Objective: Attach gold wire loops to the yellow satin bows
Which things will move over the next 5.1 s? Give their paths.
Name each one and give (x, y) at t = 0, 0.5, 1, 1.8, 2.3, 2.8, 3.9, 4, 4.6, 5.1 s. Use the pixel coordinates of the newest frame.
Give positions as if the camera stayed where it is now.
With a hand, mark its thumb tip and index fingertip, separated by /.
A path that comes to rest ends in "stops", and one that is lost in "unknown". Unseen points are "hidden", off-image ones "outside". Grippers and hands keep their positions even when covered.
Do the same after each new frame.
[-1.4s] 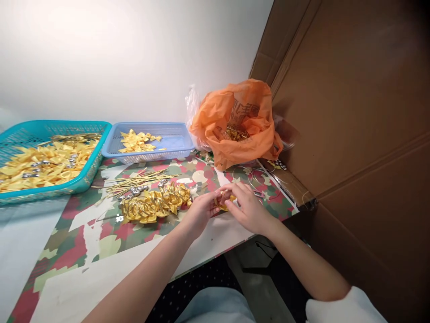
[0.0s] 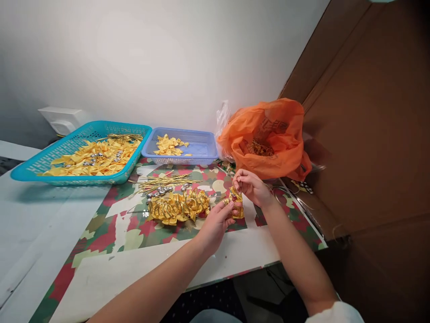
yellow satin bow with gold loop: (235, 191) (233, 200) (231, 196) (237, 200) (235, 201) (234, 201) stops
right hand: (239, 179)/(240, 182) (236, 189)/(237, 191) (238, 185)/(240, 188) (239, 186)/(241, 188) (236, 193)/(240, 193) (235, 198)/(238, 192) (229, 197)/(233, 195) stops

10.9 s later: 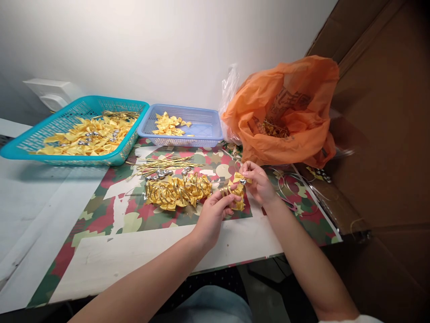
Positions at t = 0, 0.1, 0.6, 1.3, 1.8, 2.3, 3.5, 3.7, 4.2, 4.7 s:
bunch of yellow satin bows with gold loops: (234, 197) (233, 196) (232, 195) (232, 193) (253, 214) (251, 213) stops
left hand: (237, 195)/(238, 189) (236, 194)/(236, 187) (235, 189)/(236, 191) (234, 190)/(234, 198) (257, 212)/(255, 219) stops
right hand: (243, 173)/(247, 174) (245, 172)/(249, 174) (236, 186)/(242, 187) (249, 167)/(250, 177) (247, 166)/(247, 171) (246, 172)/(239, 174) (244, 173)/(237, 177) (248, 171)/(241, 173) (243, 175)/(235, 177) (248, 173)/(241, 175)

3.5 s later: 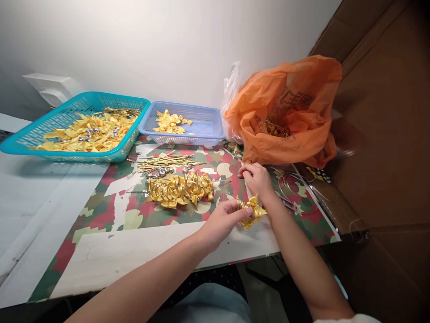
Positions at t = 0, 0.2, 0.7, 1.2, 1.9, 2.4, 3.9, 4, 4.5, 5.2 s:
bunch of yellow satin bows with gold loops: (251, 212) (251, 212) (251, 211) (251, 212) (251, 212) (250, 212) (241, 201) (240, 201) (240, 199) (247, 191)
left hand: (256, 210)/(253, 217) (256, 209)/(252, 216) (255, 209)/(253, 217) (255, 209)/(253, 217) (255, 209)/(253, 217) (255, 209)/(252, 217) (248, 198)/(249, 199) (247, 197)/(248, 199) (243, 194)/(245, 197) (244, 195)/(243, 191)
right hand: (245, 172)/(238, 176) (248, 170)/(241, 172) (244, 173)/(235, 176) (249, 172)/(241, 174) (278, 160)/(272, 161) (291, 165)/(289, 171) (239, 193)/(237, 192) (239, 191)/(237, 191) (239, 189)/(239, 189) (255, 183)/(256, 182)

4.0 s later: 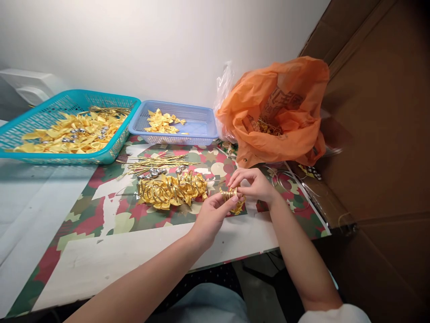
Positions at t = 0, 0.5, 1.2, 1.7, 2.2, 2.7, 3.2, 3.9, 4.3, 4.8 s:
bunch of yellow satin bows with gold loops: (234, 200) (234, 198) (241, 190) (238, 195) (240, 194) (237, 195) (238, 195) (239, 198) stops
left hand: (241, 196)/(242, 198) (236, 193)/(239, 196) (237, 194)/(237, 190) (241, 197)/(235, 190) (240, 196)/(237, 188) (239, 197)/(238, 189) (236, 197)/(238, 190) (237, 195)/(242, 191) stops
right hand: (233, 191)/(231, 191) (233, 188)/(233, 188) (248, 182)/(249, 181) (236, 192)/(240, 192) (235, 187)/(238, 184) (231, 184)/(234, 184) (231, 185)/(234, 184) (232, 193)/(231, 188) stops

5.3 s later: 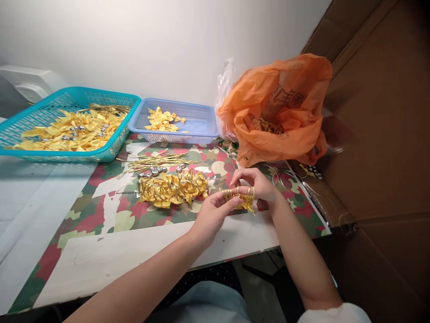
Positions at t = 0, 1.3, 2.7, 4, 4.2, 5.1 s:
left hand: (245, 197)/(245, 192) (243, 197)/(244, 199) stops

